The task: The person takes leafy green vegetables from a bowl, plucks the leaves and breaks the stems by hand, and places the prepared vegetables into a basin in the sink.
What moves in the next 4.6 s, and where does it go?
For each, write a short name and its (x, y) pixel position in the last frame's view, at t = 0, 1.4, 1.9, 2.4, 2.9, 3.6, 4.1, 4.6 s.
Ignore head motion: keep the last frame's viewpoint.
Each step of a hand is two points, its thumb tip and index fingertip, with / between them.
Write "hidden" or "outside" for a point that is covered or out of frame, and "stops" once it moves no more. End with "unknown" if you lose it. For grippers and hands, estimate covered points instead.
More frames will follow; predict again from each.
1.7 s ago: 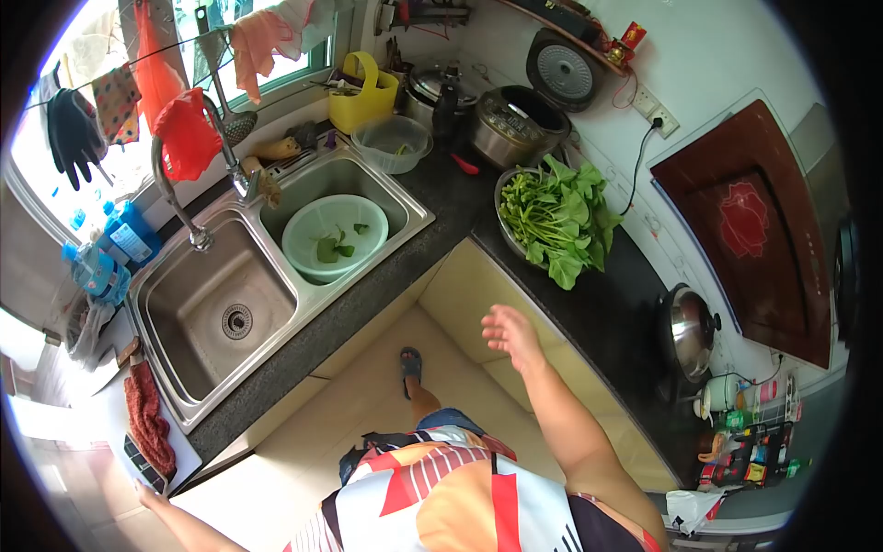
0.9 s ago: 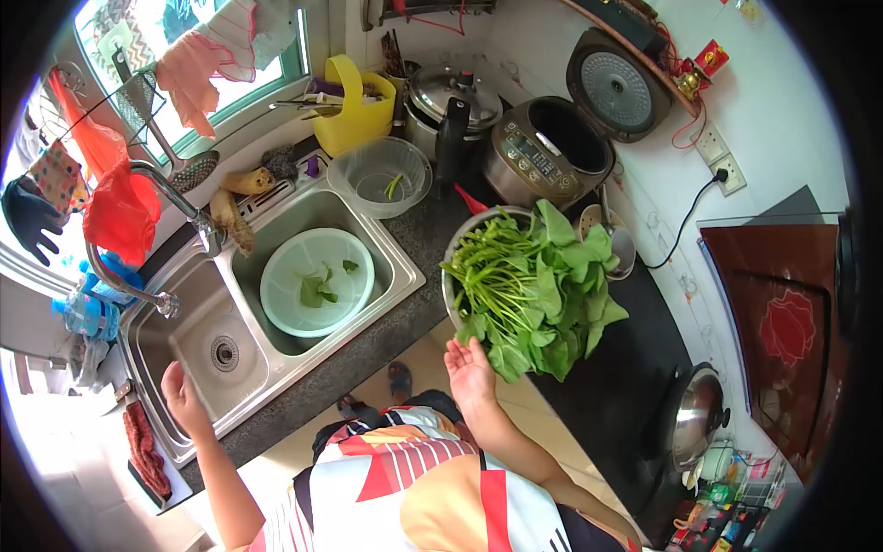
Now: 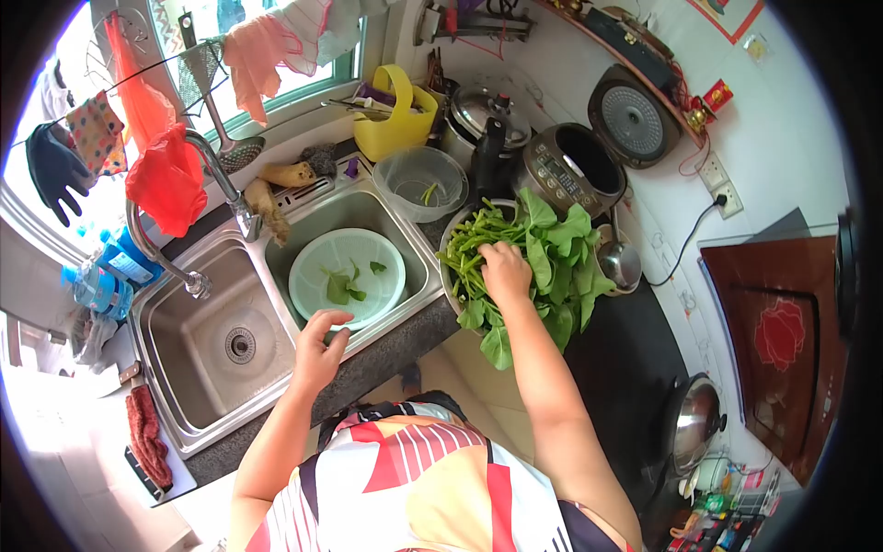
leafy green sprig: (513, 258) (322, 313) (306, 324) (308, 328) (285, 327) (292, 335) (311, 333) (309, 339)
left hand: (345, 333)/(347, 319) (329, 248)/(329, 247) (317, 260)/(314, 266) (312, 271)/(313, 276) (278, 281)/(285, 272) (295, 284)/(303, 278) (297, 270)/(293, 270) (304, 270)/(300, 272)
right hand: (489, 259)/(487, 252) (341, 265)/(336, 260) (332, 274)/(329, 272) (322, 277)/(319, 283) (353, 242)/(349, 243) (315, 290)/(318, 291) (316, 292)/(312, 291) (310, 282)/(303, 282)

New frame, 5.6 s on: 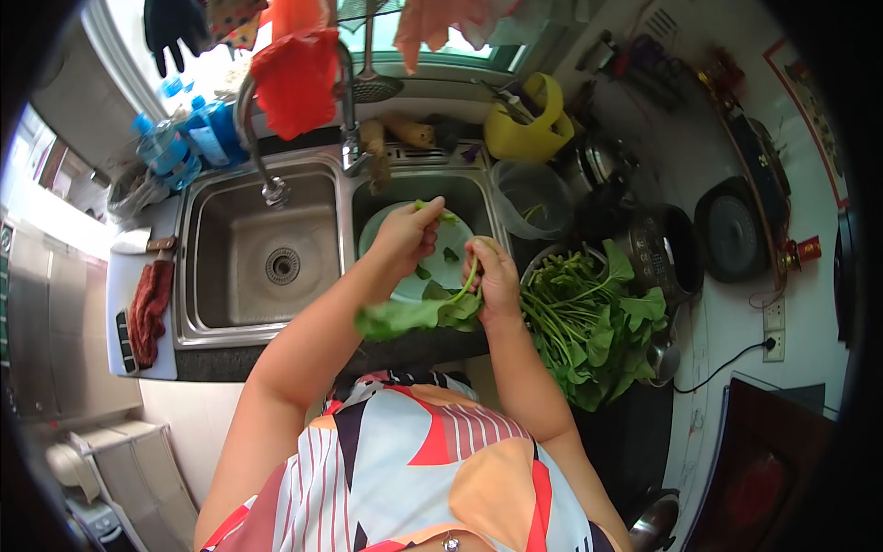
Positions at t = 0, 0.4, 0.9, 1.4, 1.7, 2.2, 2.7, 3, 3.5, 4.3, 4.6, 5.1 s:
leafy green sprig: (448, 301) (529, 271) (493, 247) (428, 255) (428, 255) (428, 255) (428, 255) hidden hidden hidden hidden hidden
leafy green sprig: hidden hidden hidden hidden hidden (601, 298) (594, 268) (477, 243) (394, 291) (425, 293) (434, 292) (528, 305)
left hand: (444, 200)/(441, 216) (547, 208)/(539, 201) (480, 223)/(479, 227) (421, 241)/(415, 228) (451, 278)/(454, 267) (499, 327)/(513, 308) (537, 250)/(536, 213) (451, 210)/(453, 201) (409, 222)/(403, 234) (408, 221)/(413, 224) (427, 223)/(428, 226) (514, 226)/(518, 230)
right hand: (477, 246)/(468, 250) (561, 256)/(553, 255) (540, 225)/(532, 223) (484, 235)/(484, 229) (587, 268)/(585, 260) (581, 301)/(577, 297) (555, 241)/(553, 226) (483, 230)/(481, 210) (414, 249)/(410, 243) (420, 243)/(413, 242) (432, 240)/(428, 241) (538, 246)/(534, 252)

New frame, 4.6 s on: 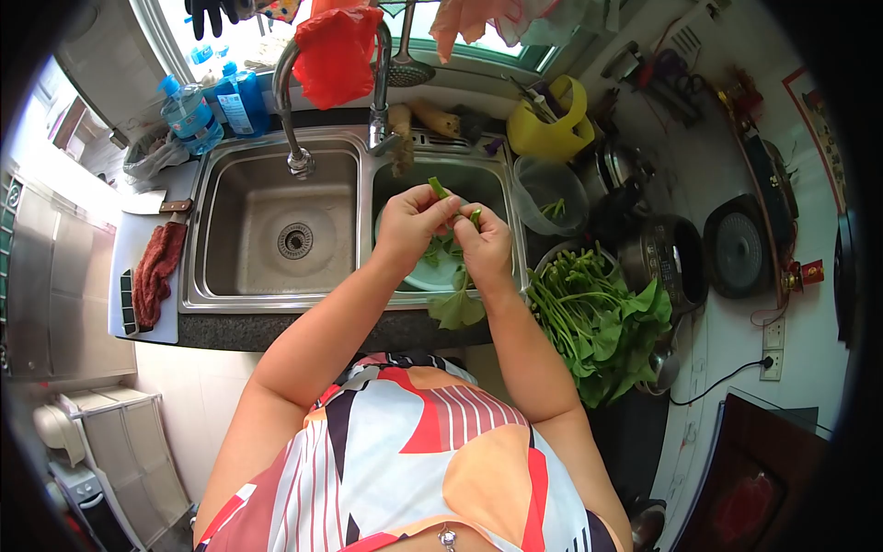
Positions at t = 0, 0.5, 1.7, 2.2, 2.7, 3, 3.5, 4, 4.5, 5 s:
leafy green sprig: (458, 265) (541, 289) (527, 257) (504, 239) (490, 244) (494, 234) (451, 239) (451, 239) (451, 239) hidden
leafy green sprig: hidden hidden hidden hidden hidden hidden hidden (609, 293) (634, 258) (473, 251)
left hand: (455, 200)/(455, 204) (538, 212)/(540, 216) (504, 211)/(502, 214) (504, 247)/(497, 240) (481, 228)/(481, 230) (462, 214)/(463, 216) (434, 239)/(424, 218) (497, 285)/(504, 271) (561, 275)/(567, 264) (474, 194)/(478, 215)
right hand: (457, 218)/(453, 219) (557, 236)/(552, 242) (581, 219)/(575, 214) (532, 203)/(524, 198) (530, 207)/(519, 208) (545, 199)/(534, 198) (483, 230)/(489, 222) (597, 299)/(593, 295) (636, 268)/(638, 267) (491, 207)/(492, 192)

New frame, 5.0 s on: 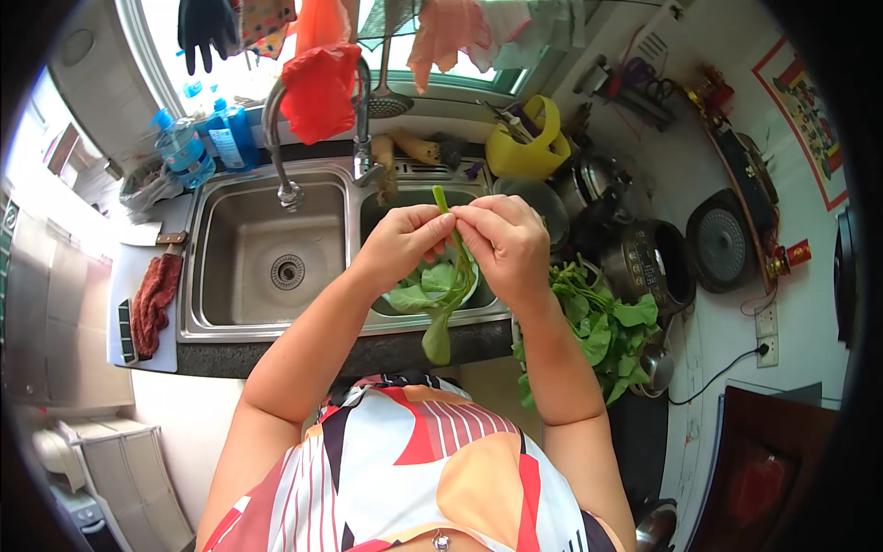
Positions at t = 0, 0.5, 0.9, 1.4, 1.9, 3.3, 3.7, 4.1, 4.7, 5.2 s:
leafy green sprig: (453, 269) (432, 261) (431, 274) (428, 274) (429, 271) (431, 257) (414, 252) (421, 235) (445, 265) hidden
left hand: (450, 217)/(456, 236) (417, 221)/(419, 226) (429, 225)/(431, 228) (425, 224)/(434, 218) (418, 222)/(421, 227) (432, 239)/(427, 239) (408, 235)/(402, 236) (426, 240)/(421, 218) (433, 268)/(432, 254) (461, 291)/(464, 283)
right hand: (466, 228)/(465, 214) (449, 222)/(441, 227) (437, 242)/(431, 247) (431, 265)/(420, 268) (455, 232)/(451, 236) (436, 214)/(434, 217) (452, 225)/(453, 224) (441, 220)/(439, 220) (571, 231)/(572, 225) (588, 273)/(591, 258)

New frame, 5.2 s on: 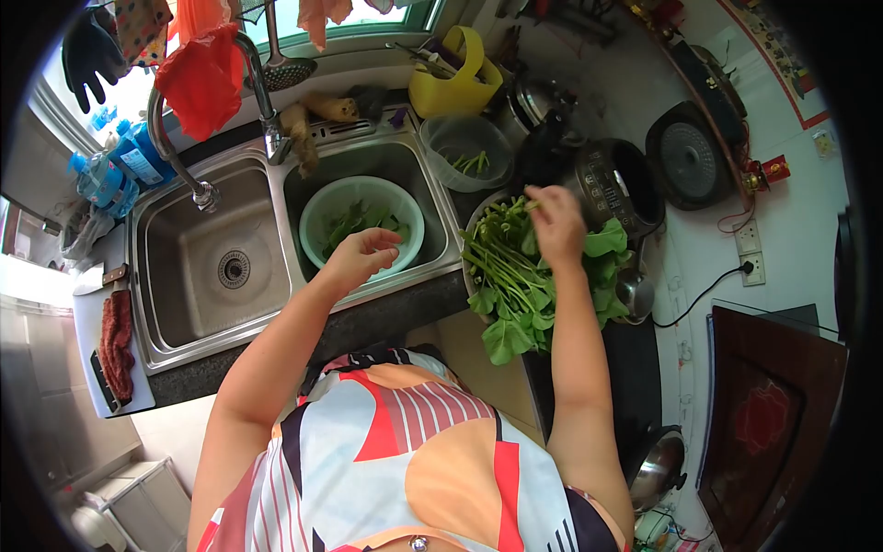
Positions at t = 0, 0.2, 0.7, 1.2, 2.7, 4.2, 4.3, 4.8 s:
leafy green sprig: (548, 214) (581, 193) (373, 223) (339, 232) (330, 235) (336, 234) (338, 228) (377, 199)
left hand: (395, 255)/(398, 243) (401, 246)/(404, 233) (385, 175)/(382, 165) (340, 188)/(341, 190) (333, 191)/(338, 188) (311, 192)/(307, 181) (282, 184)/(277, 172) (335, 228)/(337, 226)
right hand: (538, 207)/(538, 190) (605, 174)/(606, 162) (382, 200)/(386, 184) (352, 204)/(344, 204) (341, 203)/(336, 208) (355, 177)/(350, 182) (383, 171)/(378, 177) (414, 171)/(410, 176)

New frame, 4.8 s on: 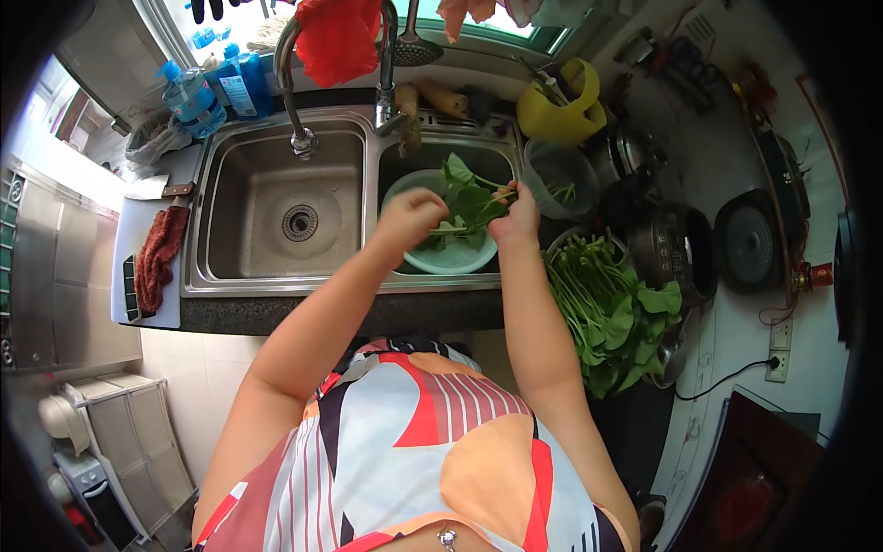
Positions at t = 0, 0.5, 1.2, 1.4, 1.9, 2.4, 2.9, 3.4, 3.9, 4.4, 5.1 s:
leafy green sprig: (475, 199) (485, 197) (476, 197) (478, 180) (483, 191) (487, 191) (464, 215) (496, 213) (530, 212) (519, 224) (575, 186)
left hand: (438, 213)/(440, 212) (479, 236)/(468, 240) (439, 209)/(438, 208) (440, 180)/(440, 180) (473, 182)/(472, 177) (487, 201)/(480, 197) (462, 191)/(470, 194) (485, 208)/(486, 199) (498, 247)/(495, 238) (492, 245)/(489, 244) (456, 211)/(467, 211)
right hand: (516, 183)/(512, 187) (535, 186)/(527, 188) (558, 168)/(539, 176) (545, 153)/(530, 161) (520, 159)/(509, 165) (507, 162)/(498, 164) (487, 171)/(475, 173) (529, 182)/(526, 181) (575, 206)/(569, 194) (574, 216)/(569, 204) (584, 186)/(600, 168)

